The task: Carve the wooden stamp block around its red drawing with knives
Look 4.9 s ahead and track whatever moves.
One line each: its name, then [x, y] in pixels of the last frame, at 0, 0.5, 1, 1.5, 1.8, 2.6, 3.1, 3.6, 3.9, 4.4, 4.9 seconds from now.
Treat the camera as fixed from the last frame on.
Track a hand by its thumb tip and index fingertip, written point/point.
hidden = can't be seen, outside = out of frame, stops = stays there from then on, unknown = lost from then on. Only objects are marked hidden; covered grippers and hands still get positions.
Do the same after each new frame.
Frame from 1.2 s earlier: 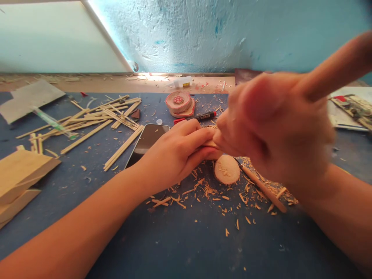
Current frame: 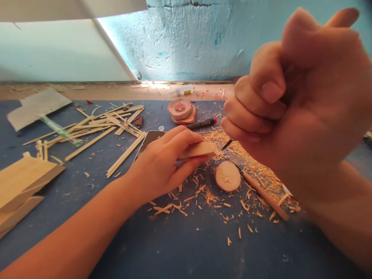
wooden stamp block with red drawing: [198, 150] [204, 160] [191, 147] [194, 148] [197, 155] [197, 157] [203, 162] [206, 183] [204, 186] [205, 188] [205, 190]
wooden-handled carving knife: [279, 91] [233, 105] [229, 142] [234, 142] [247, 134] [243, 131] hidden [247, 139] [256, 142] [261, 139] [256, 135]
left hand: [202, 157]/[205, 148] [204, 179]/[207, 153] [210, 178]/[192, 132] [216, 181]/[197, 135] [211, 185]/[199, 142] [216, 180]/[200, 122] [228, 188]/[204, 134] [203, 180]/[208, 177] [195, 180]/[202, 186] unknown

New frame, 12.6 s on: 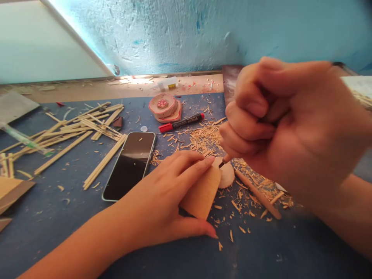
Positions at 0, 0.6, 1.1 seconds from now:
wooden stamp block with red drawing: [202, 191] [201, 192] [191, 172]
wooden-handled carving knife: [256, 128] [248, 137] hidden
left hand: [215, 237]/[213, 161] [217, 231]/[209, 165] [203, 181]/[197, 166]

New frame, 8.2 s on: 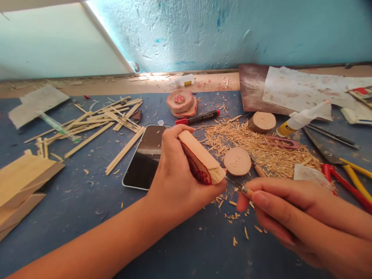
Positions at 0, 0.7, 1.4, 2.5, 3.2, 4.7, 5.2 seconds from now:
wooden stamp block with red drawing: [201, 158] [202, 158] [204, 158] [203, 159] [204, 160] [208, 163] [208, 161]
left hand: [211, 172]/[196, 132] [208, 170]/[199, 132] [210, 170]/[203, 132] [210, 172]/[198, 133] [210, 174]/[200, 133] [213, 173]/[207, 136] [215, 172]/[207, 136]

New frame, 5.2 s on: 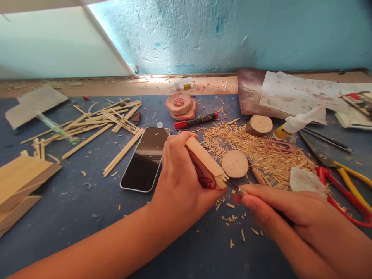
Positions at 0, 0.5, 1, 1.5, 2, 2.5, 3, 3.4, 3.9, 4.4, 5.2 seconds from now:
wooden stamp block with red drawing: [206, 164] [199, 159] [202, 162] [204, 163] [205, 163] [210, 168] [208, 166] [220, 185] [220, 184] [196, 159] [200, 166]
wooden-handled carving knife: [250, 199] [251, 193] [253, 196] [252, 197] [250, 194] [254, 195] [262, 181] [265, 194] [265, 195] [255, 192] [245, 199]
left hand: [213, 175]/[205, 139] [207, 175]/[192, 135] [209, 176]/[199, 136] [210, 175]/[202, 137] [214, 174]/[202, 138] [211, 173]/[209, 142] [212, 178]/[209, 138] [226, 202]/[221, 151] [230, 196]/[220, 151] [211, 173]/[194, 130] [207, 170]/[200, 143]
right hand: [239, 198]/[248, 231] [242, 194]/[250, 221] [244, 197]/[243, 219] [241, 200]/[244, 228] [235, 192]/[246, 227] [248, 209]/[242, 196] [245, 190]/[246, 196] [238, 194]/[254, 218] [236, 200]/[248, 218] [244, 195]/[245, 221] [234, 198]/[241, 234]

